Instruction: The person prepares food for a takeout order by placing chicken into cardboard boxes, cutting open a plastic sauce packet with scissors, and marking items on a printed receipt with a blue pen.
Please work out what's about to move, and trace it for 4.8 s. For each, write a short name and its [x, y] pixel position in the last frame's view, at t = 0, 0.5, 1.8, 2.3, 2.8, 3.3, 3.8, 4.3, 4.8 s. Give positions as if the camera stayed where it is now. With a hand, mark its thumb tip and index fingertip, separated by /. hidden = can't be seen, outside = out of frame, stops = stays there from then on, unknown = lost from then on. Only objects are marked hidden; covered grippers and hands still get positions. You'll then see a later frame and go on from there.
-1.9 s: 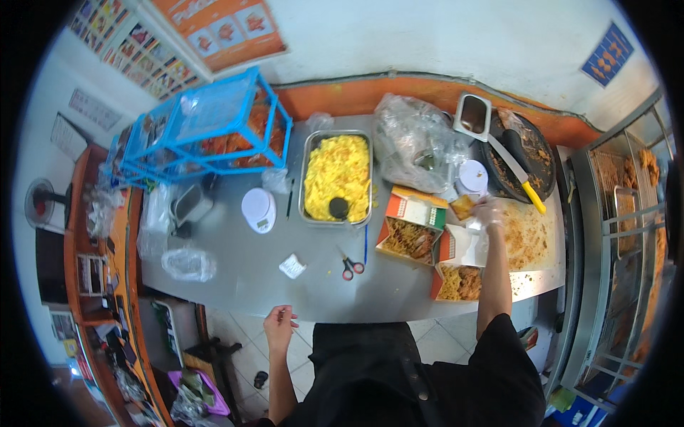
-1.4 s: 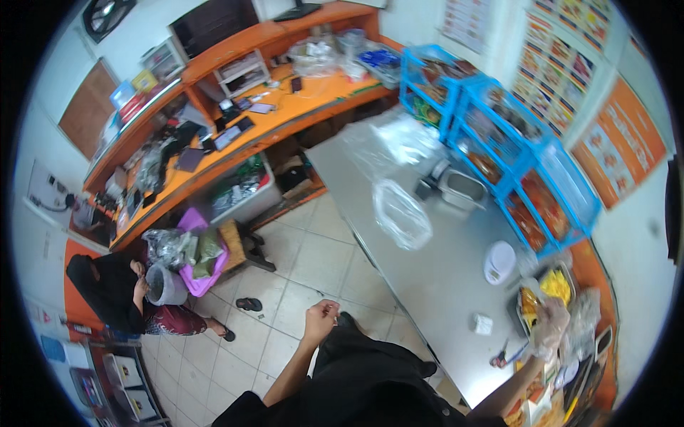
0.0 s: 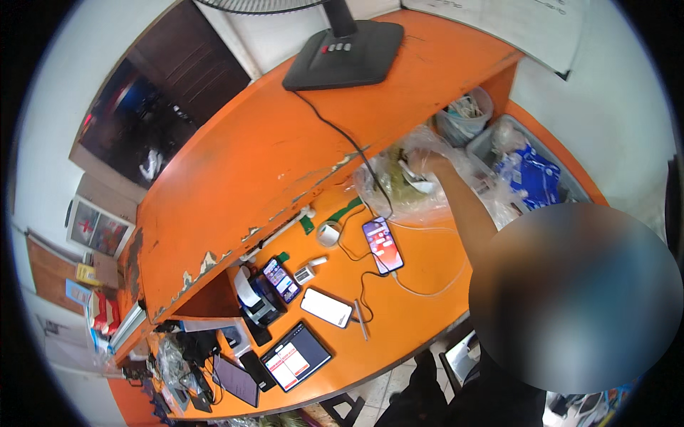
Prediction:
left hand: [336, 421]/[328, 417] [343, 394]/[344, 384] unknown
right hand: [410, 164]/[415, 163] [434, 290]/[441, 262] unknown

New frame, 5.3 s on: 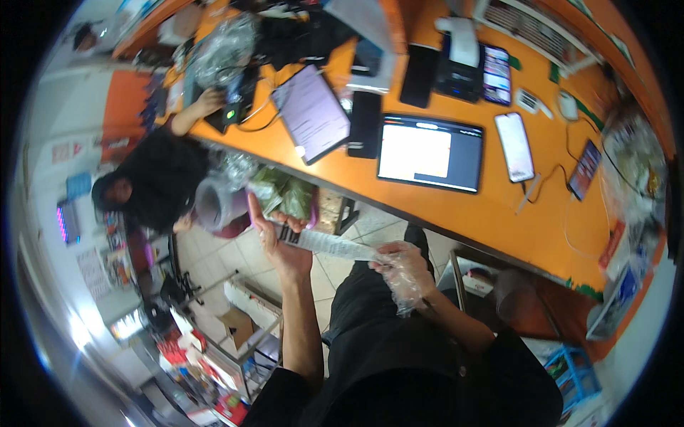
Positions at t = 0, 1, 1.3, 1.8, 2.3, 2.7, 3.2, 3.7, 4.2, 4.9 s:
printed paper receipt: [326, 244] [232, 413] [233, 390] [242, 384] [231, 387] [227, 387] [214, 383] [203, 380] [192, 377] [201, 379]
left hand: [253, 226]/[249, 198] [225, 412]/[222, 397] [234, 383]/[236, 379] [240, 376]/[246, 374] [230, 382]/[234, 379] [229, 384]/[232, 382] [215, 379]/[219, 378] [201, 378]/[206, 375] [201, 390]/[195, 381] [202, 381]/[199, 377]
right hand: [384, 256]/[381, 251] [338, 273]/[351, 265] [299, 276]/[309, 270] [209, 285]/[218, 284] [222, 283]/[226, 277] [218, 270]/[221, 266] [225, 275]/[227, 272] [219, 282]/[221, 279] [222, 272]/[223, 268] [181, 357]/[184, 355]

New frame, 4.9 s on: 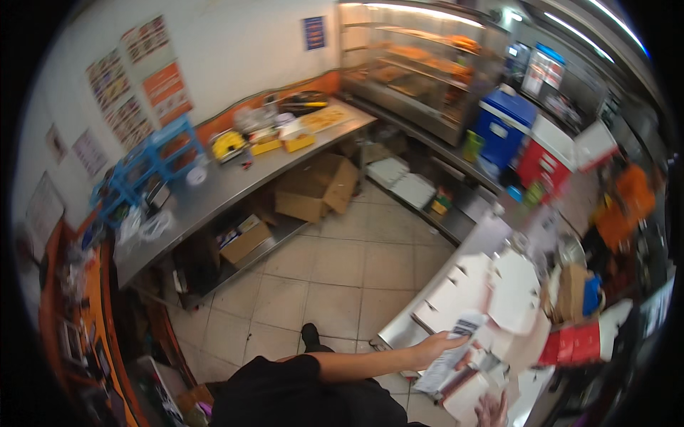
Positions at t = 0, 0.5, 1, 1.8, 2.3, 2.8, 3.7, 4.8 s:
printed paper receipt: [450, 352] [227, 220] [222, 192] [224, 183] stops
clear plastic glove: hidden hidden hidden [241, 166] [220, 182] [203, 191] [201, 192] [116, 265]
small crumpled clear plastic bag: hidden [206, 160] [206, 160] [206, 160] [206, 160] [210, 160] [200, 178] [110, 261]
left hand: [467, 335]/[478, 343] [220, 212]/[227, 210] [223, 186]/[221, 188] [235, 171]/[231, 167] [216, 181]/[215, 181] [193, 192]/[190, 192] [189, 200]/[187, 202] [117, 270]/[114, 266]
right hand: [490, 409]/[506, 390] [270, 236]/[271, 243] [274, 147]/[277, 147] [239, 164]/[246, 167] [217, 182]/[219, 185] [213, 166]/[220, 162] [209, 187]/[195, 191] [115, 267]/[117, 270]

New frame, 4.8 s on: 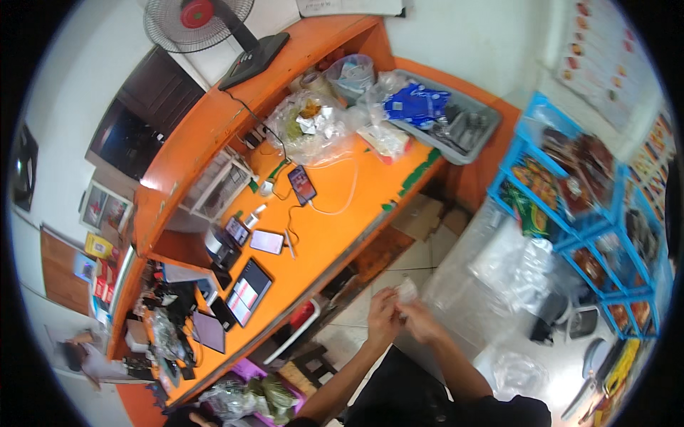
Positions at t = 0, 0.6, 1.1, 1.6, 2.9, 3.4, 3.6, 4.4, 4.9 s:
printed paper receipt: [578, 390] [578, 390] [578, 390] [578, 390] [572, 403] [577, 406] stops
clear plastic glove: [405, 290] [299, 124] hidden hidden hidden hidden hidden hidden hidden
small crumpled clear plastic bag: [405, 290] [300, 123] hidden hidden hidden hidden hidden hidden hidden
left hand: [397, 306]/[400, 294] [303, 154]/[301, 149] [302, 165]/[302, 149] [394, 365]/[404, 364] [559, 420]/[571, 404] [563, 422]/[583, 403] stops
right hand: [400, 299]/[397, 286] [302, 122]/[300, 117] [295, 135]/[298, 135] [481, 331]/[474, 335] outside [577, 415]/[579, 415] stops

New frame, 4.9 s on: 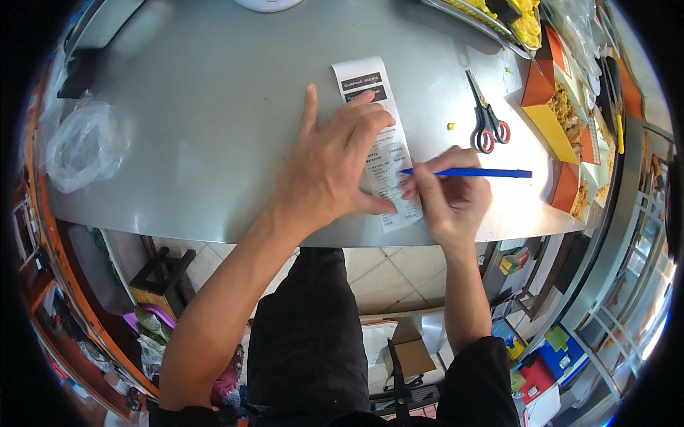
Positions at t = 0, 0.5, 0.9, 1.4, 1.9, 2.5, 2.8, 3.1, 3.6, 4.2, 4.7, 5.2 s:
printed paper receipt: [382, 145] [381, 147] [381, 149] [382, 155] [386, 156] [387, 155] [388, 154] [389, 155] [392, 153] [402, 126] [396, 128] [383, 114]
blue pen: [467, 172] [456, 175] [491, 185] [458, 184] [462, 187] [462, 190] [465, 190] [467, 194] [461, 198] [492, 205] [455, 118] hidden
right hand: [420, 168]/[432, 166] [410, 174]/[419, 176] [444, 170]/[458, 167] [411, 181]/[421, 182] [418, 186]/[428, 187] [418, 191]/[429, 193] [421, 191]/[430, 192] [422, 190]/[432, 191] [417, 195]/[428, 196] [467, 191]/[471, 193] [425, 137]/[435, 140] unknown

